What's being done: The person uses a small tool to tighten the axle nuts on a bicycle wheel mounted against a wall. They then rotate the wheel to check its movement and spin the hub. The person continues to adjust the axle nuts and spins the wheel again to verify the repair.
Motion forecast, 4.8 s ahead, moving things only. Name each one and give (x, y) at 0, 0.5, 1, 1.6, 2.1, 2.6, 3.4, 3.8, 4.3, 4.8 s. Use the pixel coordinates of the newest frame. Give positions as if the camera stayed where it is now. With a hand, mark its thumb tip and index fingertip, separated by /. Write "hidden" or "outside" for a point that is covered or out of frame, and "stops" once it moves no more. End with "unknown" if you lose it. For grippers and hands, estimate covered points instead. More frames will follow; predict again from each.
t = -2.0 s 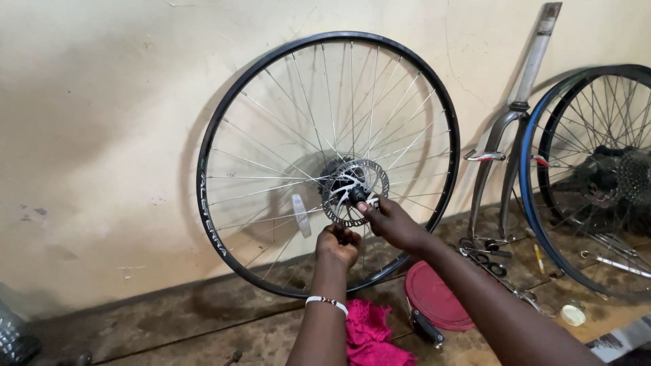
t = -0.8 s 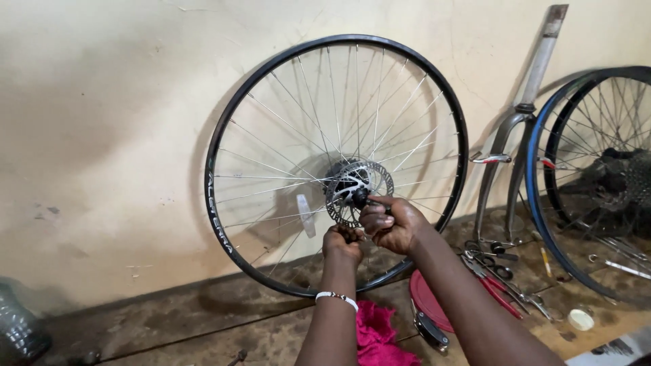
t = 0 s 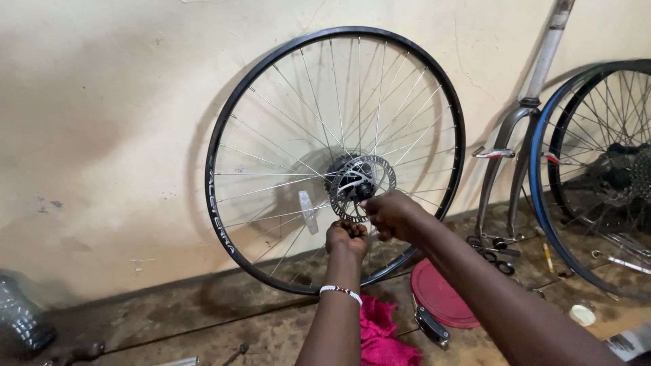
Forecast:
small folding multi-tool: (368, 203) (374, 201) (377, 198) (369, 201) (382, 205) (372, 202) (379, 204) (382, 199) (381, 205) (373, 205)
right hand: (364, 205)/(369, 211) (376, 210)/(374, 199) (375, 191)/(381, 201) (364, 204)/(374, 213) (375, 194)/(380, 203) (365, 199)/(372, 210) (376, 196)/(373, 205) (363, 202)/(375, 215) (375, 191)/(370, 208) (368, 200)/(374, 205)

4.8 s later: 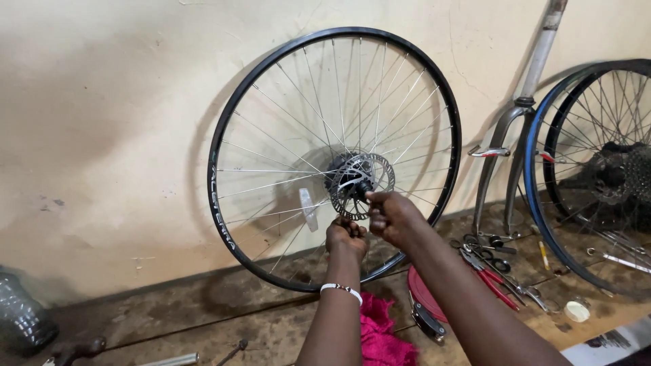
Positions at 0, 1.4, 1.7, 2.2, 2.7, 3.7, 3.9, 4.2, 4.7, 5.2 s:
right hand: (369, 196)/(375, 201) (371, 206)/(377, 212) (381, 192)/(374, 204) (373, 208)/(382, 208) (380, 194)/(374, 211) (379, 192)/(375, 203) (376, 191)/(372, 199) (372, 208)/(378, 205) (387, 187)/(367, 212) (379, 198)/(371, 206)

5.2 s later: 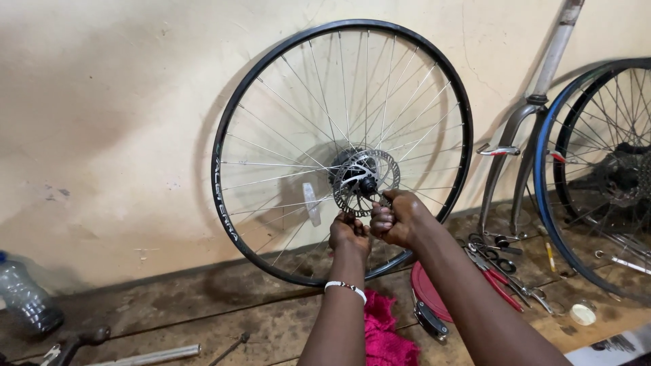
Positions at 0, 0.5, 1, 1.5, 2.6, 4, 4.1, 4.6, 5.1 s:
left hand: (341, 212)/(349, 216) (343, 213)/(350, 217) (342, 212)/(350, 217) (339, 211)/(349, 217) (340, 212)/(376, 217) (341, 214)/(366, 215) stops
right hand: (385, 195)/(376, 203) (382, 199)/(387, 195) (384, 186)/(383, 200) (382, 196)/(378, 203) (380, 193)/(380, 200) (371, 192)/(386, 206) (381, 190)/(387, 211) (375, 204)/(388, 195) (379, 200)/(381, 200)

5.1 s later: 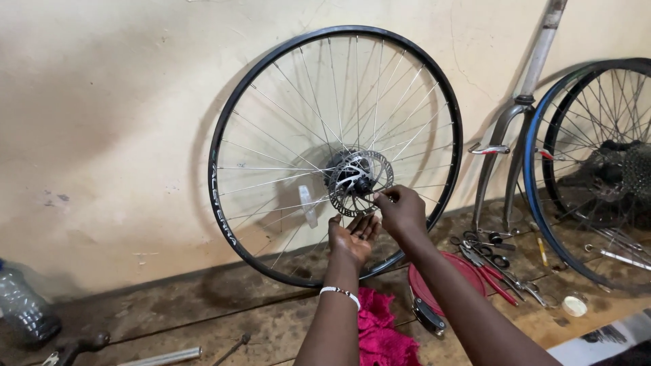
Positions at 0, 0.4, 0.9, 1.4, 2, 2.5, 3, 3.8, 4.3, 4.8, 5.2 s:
small folding multi-tool: (389, 197) (394, 197) (379, 199) (381, 200) (387, 212) (388, 213) stops
right hand: (375, 198)/(377, 198) (385, 202)/(391, 197) (373, 191)/(368, 200) (377, 191)/(377, 197) (374, 189)/(372, 191) (377, 188)/(373, 192) (377, 186)/(374, 194) (378, 189)/(370, 193) (380, 188)/(369, 194) (377, 185)/(371, 195) (371, 193)/(366, 200)

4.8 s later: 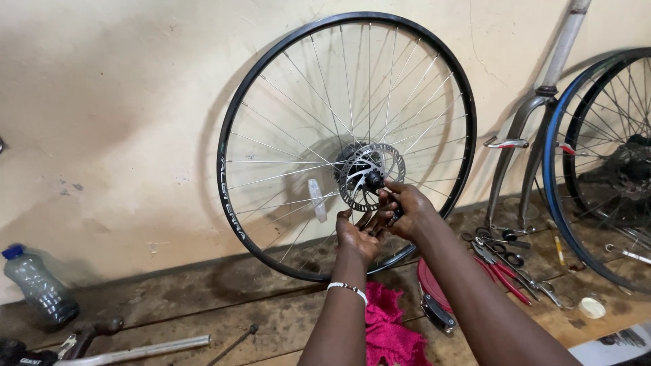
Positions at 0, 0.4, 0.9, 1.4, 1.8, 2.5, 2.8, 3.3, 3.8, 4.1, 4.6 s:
black bicycle wheel with disc rotor: (357, 158) (357, 159) (356, 157) (356, 157) (356, 157) (356, 157) (356, 157) (356, 157) (356, 157) (345, 161) (343, 162)
small folding multi-tool: (397, 210) (397, 214) (431, 258) hidden hidden (480, 279) (476, 279) (420, 245) (372, 204) (369, 203) (356, 200)
small dark rotor bolt: (381, 190) (374, 197) hidden hidden hidden hidden (452, 284) stops
left hand: (350, 208)/(370, 210) (348, 206)/(371, 209) (346, 208)/(373, 216) (350, 239)/(375, 238) (396, 262)/(402, 266) (437, 250)/(446, 254) (408, 250)/(414, 249) (337, 221)/(343, 224) (323, 118)/(303, 102) (327, 158)/(318, 160) (321, 172)/(326, 169)
right hand: (386, 181)/(380, 191) (380, 189)/(375, 196) (419, 236)/(418, 242) (407, 284)/(401, 280) (416, 274)/(416, 275) (474, 280)/(472, 283) (466, 271)/(459, 268) (408, 227)/(414, 237) (361, 202)/(365, 202) (356, 197)/(362, 196) (352, 196)/(352, 198)

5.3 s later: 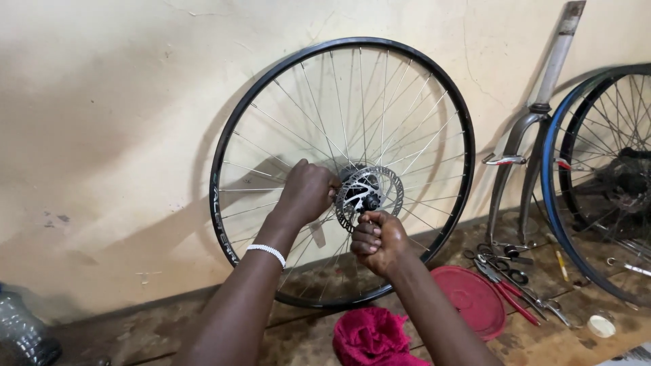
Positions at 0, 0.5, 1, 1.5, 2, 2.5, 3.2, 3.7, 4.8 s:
small folding multi-tool: (370, 223) (378, 224) (365, 217) (364, 212) (365, 213) (369, 210) (369, 212) (370, 215) (371, 218)
right hand: (366, 217)/(368, 219) (376, 214)/(372, 222) (377, 216)/(357, 221) (380, 206)/(366, 222) (358, 199)/(369, 219) (366, 199)/(368, 220) (360, 204)/(372, 217) (361, 209)/(371, 220) (362, 215)/(376, 218)

